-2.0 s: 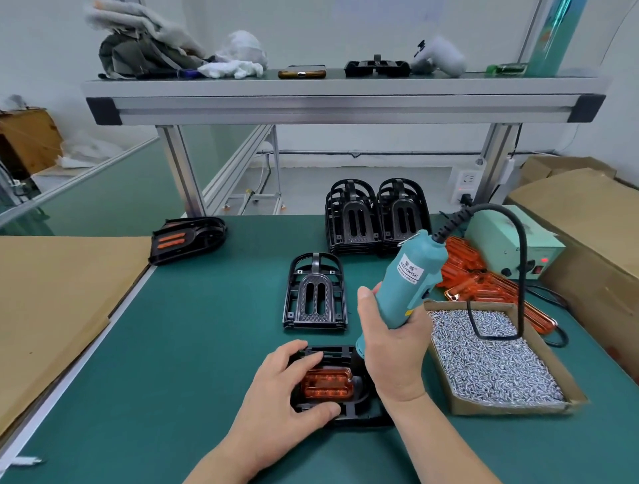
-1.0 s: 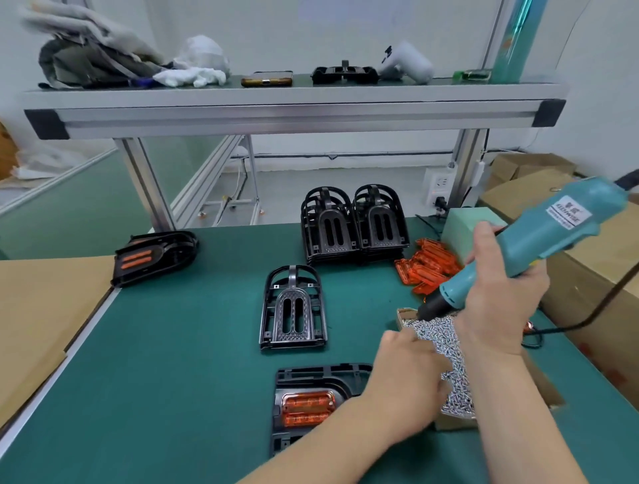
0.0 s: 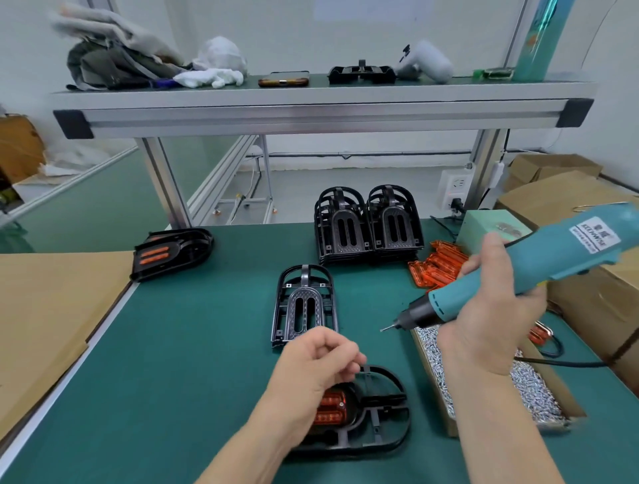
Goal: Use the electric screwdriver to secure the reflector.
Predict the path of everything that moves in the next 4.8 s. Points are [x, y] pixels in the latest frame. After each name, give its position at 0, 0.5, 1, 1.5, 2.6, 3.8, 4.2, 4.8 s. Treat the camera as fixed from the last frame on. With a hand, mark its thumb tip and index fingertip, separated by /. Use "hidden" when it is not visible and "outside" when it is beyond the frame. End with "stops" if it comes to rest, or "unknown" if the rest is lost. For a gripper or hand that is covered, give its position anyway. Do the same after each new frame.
teal electric screwdriver: [490, 258] [458, 263] [450, 269] [442, 269] [410, 277] [330, 305] [323, 305] [339, 312]
small silver screw: hidden [329, 347] [326, 351] [322, 352] [300, 356] hidden hidden hidden

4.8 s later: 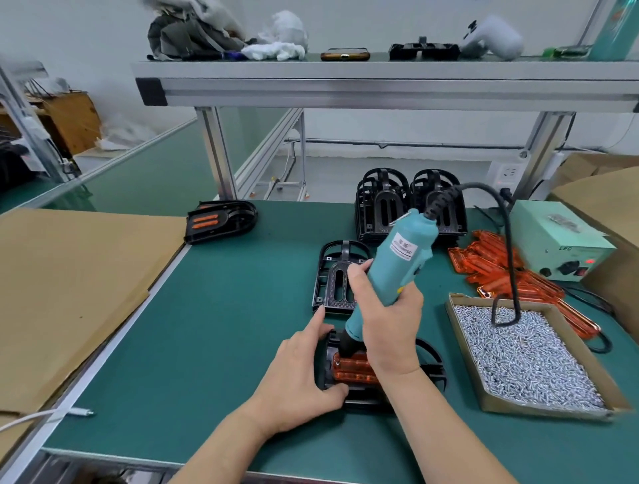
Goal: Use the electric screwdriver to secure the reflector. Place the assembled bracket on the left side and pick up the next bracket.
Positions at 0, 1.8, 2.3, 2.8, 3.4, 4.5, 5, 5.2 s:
teal electric screwdriver: [387, 276] hidden hidden [497, 286] [484, 288] [496, 301] [503, 309] [504, 310]
black bracket with orange reflector: [379, 372] [257, 272] [260, 275] [232, 234] [217, 224] [223, 220] stops
black plastic bracket: [341, 278] [341, 278] [341, 278] [341, 278] [341, 278] [346, 277] [366, 270] [374, 297]
left hand: [344, 386]/[325, 303] [242, 235]/[236, 246] [277, 293]/[264, 259] [237, 262]/[241, 228] [225, 248]/[221, 216] [321, 276]/[310, 279] [350, 269]/[340, 267] [358, 311]/[355, 306]

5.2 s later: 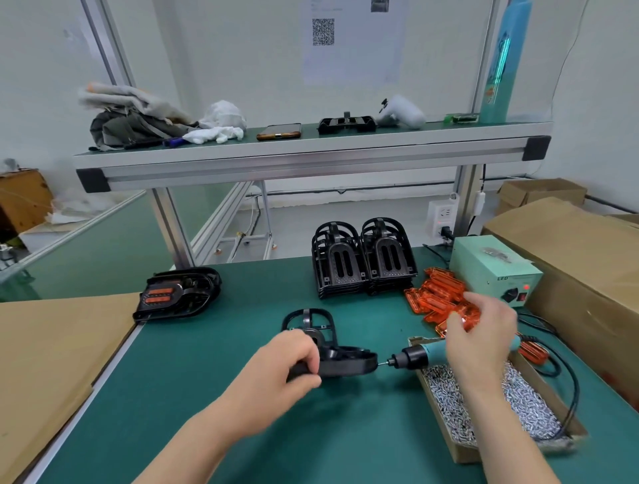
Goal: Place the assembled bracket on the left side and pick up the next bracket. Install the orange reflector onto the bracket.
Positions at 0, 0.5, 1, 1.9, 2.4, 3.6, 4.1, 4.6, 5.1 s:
black plastic bracket: [329, 361] [321, 390] [322, 401] [317, 434] [317, 434] [317, 434] [320, 432] [314, 436] [321, 452]
orange reflector: hidden hidden [406, 290] [315, 380] [298, 403] [294, 430] [295, 430] [289, 436] [293, 450]
left hand: [317, 377]/[312, 373] [300, 428]/[303, 442] [279, 443]/[308, 433] [301, 395]/[295, 338] [303, 410]/[303, 376] [283, 429]/[293, 403] [276, 424]/[287, 402] [268, 432]/[269, 428] [277, 437]/[272, 436]
right hand: [455, 315]/[464, 295] [440, 309]/[447, 305] [408, 303]/[409, 289] [328, 396]/[331, 347] [330, 398]/[326, 351] [446, 398]/[431, 389] [450, 399]/[441, 397] stops

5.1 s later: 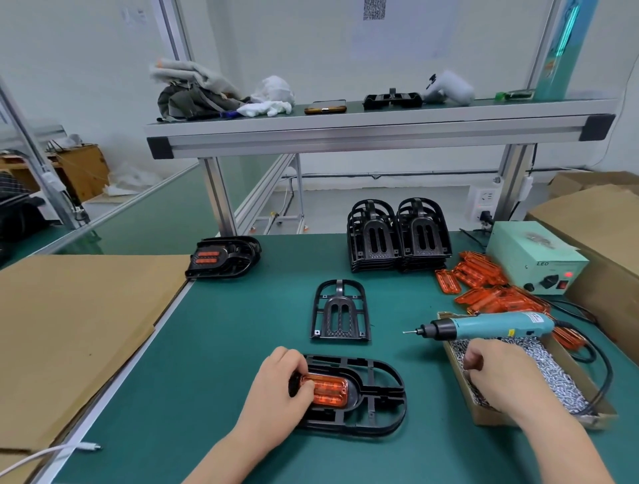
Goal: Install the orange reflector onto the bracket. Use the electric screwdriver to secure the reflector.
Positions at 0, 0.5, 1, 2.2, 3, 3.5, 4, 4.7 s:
teal electric screwdriver: [487, 325] [487, 325] [487, 325] [487, 325] [487, 325] [486, 324] [480, 310] [460, 294]
black plastic bracket: [349, 395] [344, 401] [343, 402] [357, 410] stops
orange reflector: [324, 390] [319, 391] [318, 393] hidden [348, 401] stops
small silver screw: hidden hidden hidden hidden [387, 346] hidden hidden [364, 358]
left hand: [310, 381]/[306, 379] [295, 389]/[304, 383] [295, 390]/[301, 389] [369, 366]/[378, 369] [374, 353]/[385, 353] [354, 348]/[354, 348] [362, 361]/[360, 354] [362, 371]/[363, 363]
right hand: [474, 371]/[465, 370] [465, 361]/[458, 358] [462, 360]/[456, 358] [464, 353]/[461, 355] [405, 348]/[395, 346] [480, 306]/[480, 316] [474, 274]/[467, 282] [434, 266]/[448, 276]

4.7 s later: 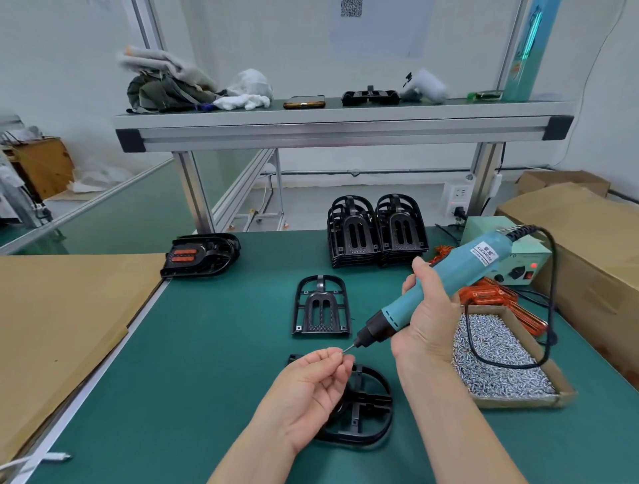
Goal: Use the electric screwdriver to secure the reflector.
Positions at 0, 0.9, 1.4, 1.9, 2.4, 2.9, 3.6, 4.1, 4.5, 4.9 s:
teal electric screwdriver: [436, 285] [431, 289] [399, 292] [396, 294] [398, 298] [486, 276] [498, 284] [479, 282] [484, 285] [451, 284]
black plastic bracket: [339, 401] [336, 399] [341, 392] [341, 391] [342, 390] [354, 386] stops
small silver screw: [345, 350] [340, 363] hidden hidden hidden hidden hidden hidden hidden hidden
small silver screw: hidden hidden hidden hidden hidden hidden hidden hidden [376, 330] [350, 344]
left hand: [344, 364]/[344, 356] [319, 426]/[319, 332] [338, 432]/[320, 341] [342, 432]/[322, 342] [341, 431]/[323, 344] [375, 396]/[355, 334] [453, 363]/[453, 365] [457, 336]/[468, 334] [383, 348]/[382, 336] [352, 357]/[353, 345]
right hand: [412, 259]/[425, 268] [409, 263]/[420, 275] [364, 281]/[372, 290] [362, 285]/[367, 292] [364, 288]/[370, 294] [477, 244]/[471, 259] [509, 250]/[487, 264] [472, 252]/[468, 259] [467, 251]/[479, 262] [431, 255]/[443, 264]

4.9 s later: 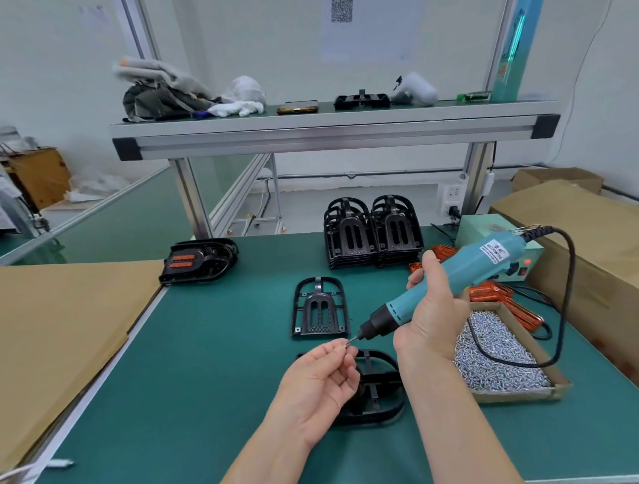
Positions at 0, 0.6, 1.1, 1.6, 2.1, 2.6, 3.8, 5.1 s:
teal electric screwdriver: [444, 281] [441, 286] [432, 289] [387, 288] [345, 290] [339, 292] [349, 299] [473, 319]
orange reflector: [323, 387] [323, 387] [323, 387] [323, 387] [323, 387] [323, 387] [323, 387] [340, 376]
small silver screw: [347, 343] [344, 348] [337, 349] [321, 372] hidden hidden hidden hidden
left hand: [350, 356]/[350, 344] [345, 361]/[341, 349] [338, 357]/[337, 346] [329, 425]/[298, 327] [328, 421]/[290, 327] [328, 421]/[288, 327] [329, 418]/[291, 327] [354, 413]/[356, 389]
right hand: [424, 253]/[435, 262] [420, 258]/[431, 269] [414, 261]/[424, 271] [361, 269]/[367, 274] [316, 279]/[323, 291] [307, 283]/[317, 293] [319, 288]/[326, 300] [494, 297]/[474, 303]

